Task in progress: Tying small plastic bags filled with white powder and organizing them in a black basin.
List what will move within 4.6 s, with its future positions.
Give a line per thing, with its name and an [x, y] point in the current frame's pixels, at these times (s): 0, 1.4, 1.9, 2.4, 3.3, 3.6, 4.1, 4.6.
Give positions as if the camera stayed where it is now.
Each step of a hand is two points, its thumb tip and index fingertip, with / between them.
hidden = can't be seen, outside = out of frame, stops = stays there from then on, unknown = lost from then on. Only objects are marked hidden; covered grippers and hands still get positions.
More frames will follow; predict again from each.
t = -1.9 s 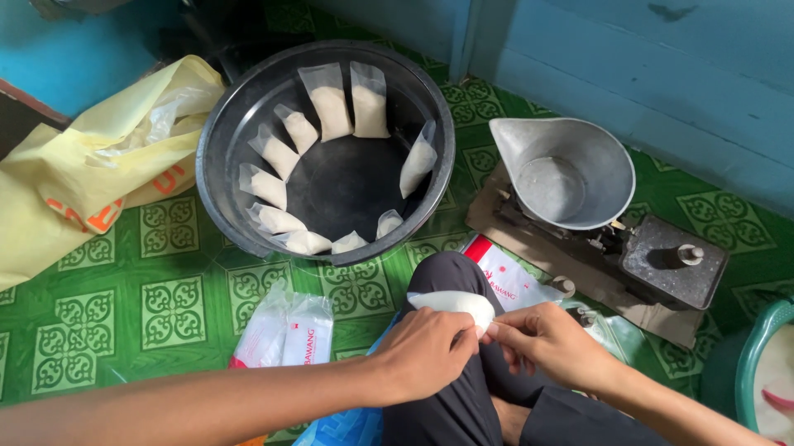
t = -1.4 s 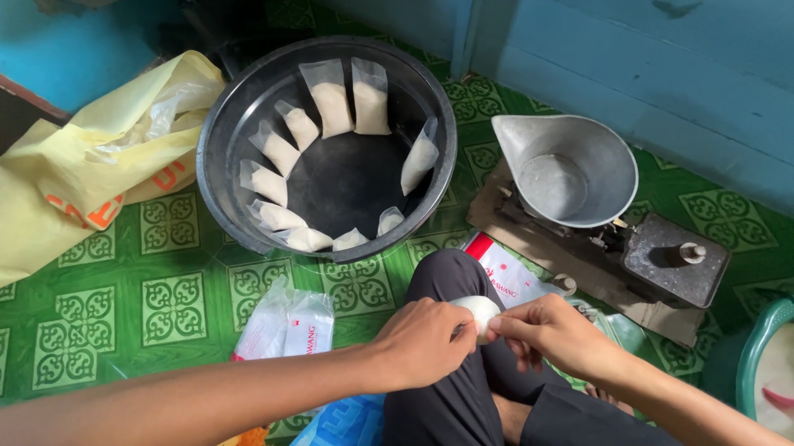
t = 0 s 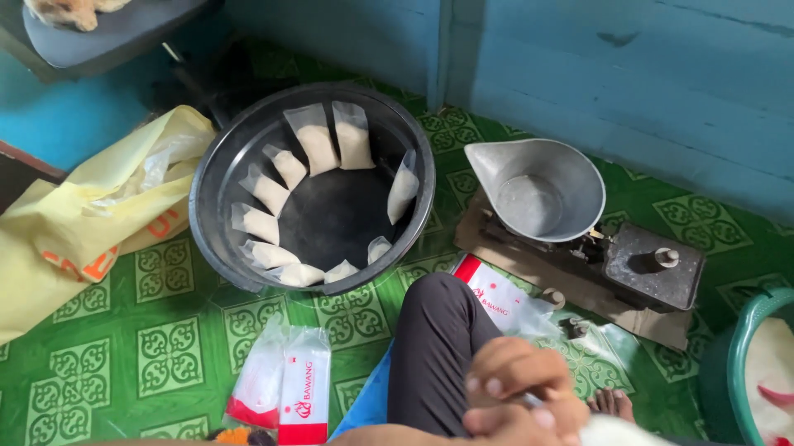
small plastic bag of white powder: [598, 431] [448, 324] [451, 337] [444, 324] [442, 326] stops
left hand: [477, 394]/[438, 421] [440, 331]/[443, 350] [444, 338]/[454, 353] [440, 322]/[441, 334] [442, 321]/[443, 324] [445, 323]/[443, 320] [441, 323]/[445, 323] [443, 326]/[445, 331]
right hand: [525, 421]/[509, 416] [464, 312]/[483, 334] [461, 315]/[469, 333] [457, 312]/[446, 323] [452, 318]/[443, 313] [447, 318]/[445, 303] [455, 319]/[446, 313] [456, 313]/[451, 315]

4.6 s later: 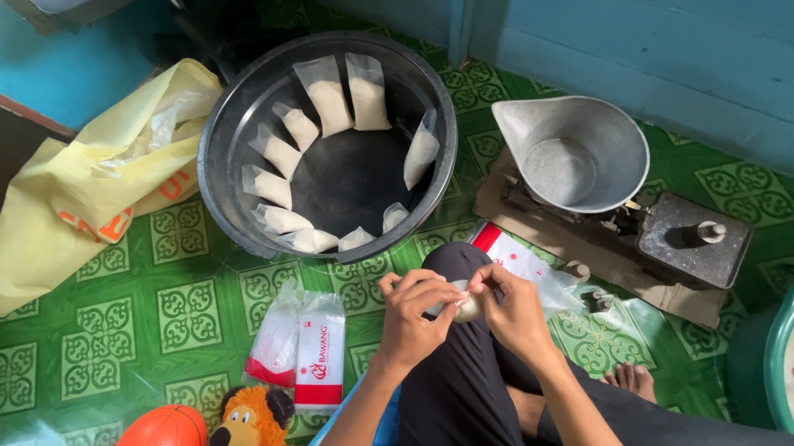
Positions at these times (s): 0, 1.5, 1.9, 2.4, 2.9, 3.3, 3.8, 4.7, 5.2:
small plastic bag of white powder: [463, 302] [453, 302] [451, 301] [447, 303] [442, 302] [443, 302] [449, 302] [454, 309] [459, 306]
left hand: [460, 299]/[463, 304] [442, 283]/[448, 287] [447, 285]/[450, 285] [445, 285]/[447, 290] [448, 290]/[444, 291] [454, 286]/[448, 288] [444, 288]/[438, 294] [451, 295]/[443, 299] [451, 292]/[439, 302]
right hand: [474, 285]/[468, 287] [461, 303]/[461, 300] [459, 305]/[460, 299] [458, 312]/[457, 300] [451, 303]/[462, 302] [455, 296]/[465, 300] [475, 308]/[482, 310] [473, 315]/[467, 312] [487, 309]/[472, 307]

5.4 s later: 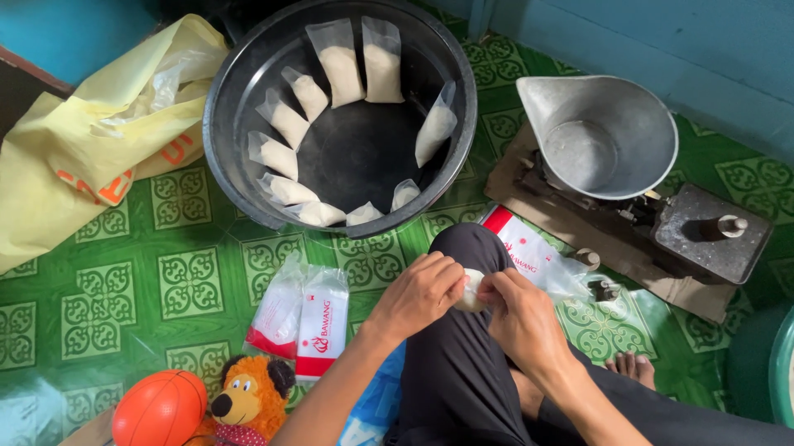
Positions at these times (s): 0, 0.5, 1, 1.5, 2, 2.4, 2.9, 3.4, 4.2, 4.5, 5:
small plastic bag of white powder: [470, 290] [465, 291] [469, 296] [471, 291] [471, 270] [474, 274] [478, 280] [480, 285] [478, 287] [471, 292] [465, 295]
left hand: [462, 277]/[449, 288] [470, 314]/[462, 277] [468, 291]/[457, 291] [473, 286]/[458, 291] [470, 287]/[471, 289] [470, 295]/[464, 290] [477, 283]/[462, 293] [474, 292]/[467, 295] [479, 296]/[459, 308] [476, 283]/[460, 292] [476, 277]/[460, 235]
right hand: [502, 298]/[486, 296] [496, 298]/[486, 298] [482, 296]/[482, 298] [496, 285]/[483, 294] [494, 272]/[485, 278] [494, 269]/[491, 276] [497, 277]/[489, 287] [494, 272]/[486, 282] [485, 279]/[492, 286] [480, 284]/[490, 290] [471, 279]/[468, 257]

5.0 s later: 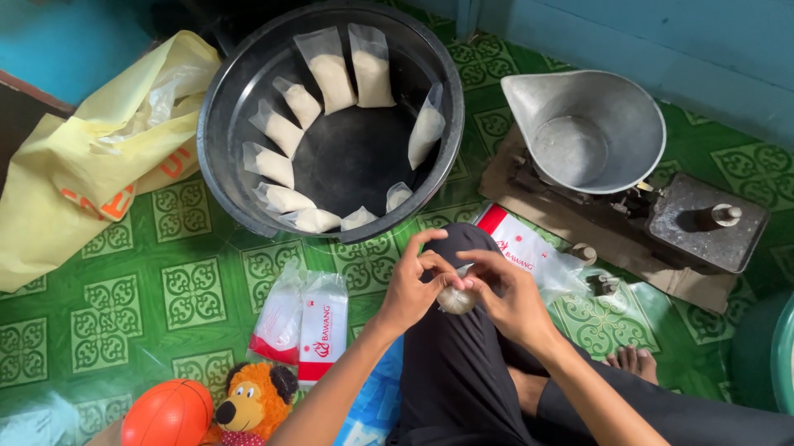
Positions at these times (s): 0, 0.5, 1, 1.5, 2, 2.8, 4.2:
left hand: [466, 276]/[449, 236] [468, 288]/[449, 252] [458, 279]/[458, 279] [462, 282]/[464, 282] [454, 277]/[451, 277] [459, 279]/[459, 279] [464, 282]/[462, 251]
right hand: [462, 279]/[458, 257] [466, 273]/[461, 276] [467, 269]/[465, 269] [460, 264]/[470, 265] [460, 287]/[454, 275] [469, 275]/[457, 272] [474, 287]/[474, 282]

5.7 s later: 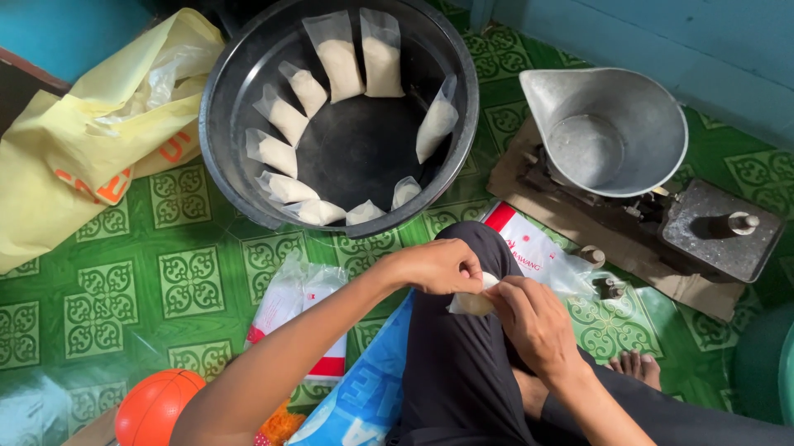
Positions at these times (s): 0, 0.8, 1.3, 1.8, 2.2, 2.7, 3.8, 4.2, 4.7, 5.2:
small plastic bag of white powder: [474, 297] [474, 302] [471, 303] [474, 301] [479, 304] [498, 310] [409, 257] [351, 290] [286, 266] [268, 273]
left hand: [473, 288]/[467, 296] [474, 292]/[475, 293] [447, 284]/[465, 291] [469, 289]/[461, 291] [497, 334]/[473, 274] [525, 345]/[495, 288] [371, 342]/[363, 332] [361, 321]/[329, 296] [356, 323]/[336, 296] [355, 319]/[346, 300]
right hand: [494, 294]/[498, 289] [490, 307]/[489, 295] [505, 294]/[487, 295] [502, 289]/[490, 298] [507, 299]/[502, 293] [507, 328]/[456, 310] [421, 268]/[422, 239] [361, 276]/[358, 286] [286, 263]/[295, 268] [270, 271]/[283, 275]

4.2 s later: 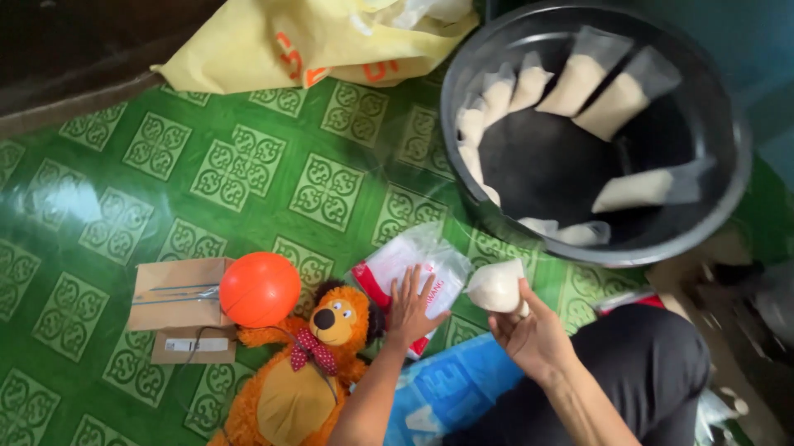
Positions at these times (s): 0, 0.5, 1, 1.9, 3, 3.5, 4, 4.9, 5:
small plastic bag of white powder: [496, 286] [421, 226] [384, 219] [371, 203] stops
small plastic bag of white powder: [581, 234] [581, 234] [581, 234] [581, 234] [573, 236] [693, 211] [778, 352] outside outside
left hand: [449, 312]/[433, 273] [450, 312]/[436, 277] [449, 308]/[439, 285] [439, 306]/[420, 278] [434, 309]/[418, 279] [432, 308]/[419, 275] [446, 305]/[425, 283] outside outside
right hand: [521, 281]/[501, 286] [427, 223]/[426, 232] [390, 219]/[393, 228] [562, 170]/[559, 153] [592, 234]/[589, 243] [729, 213]/[772, 244] outside outside outside

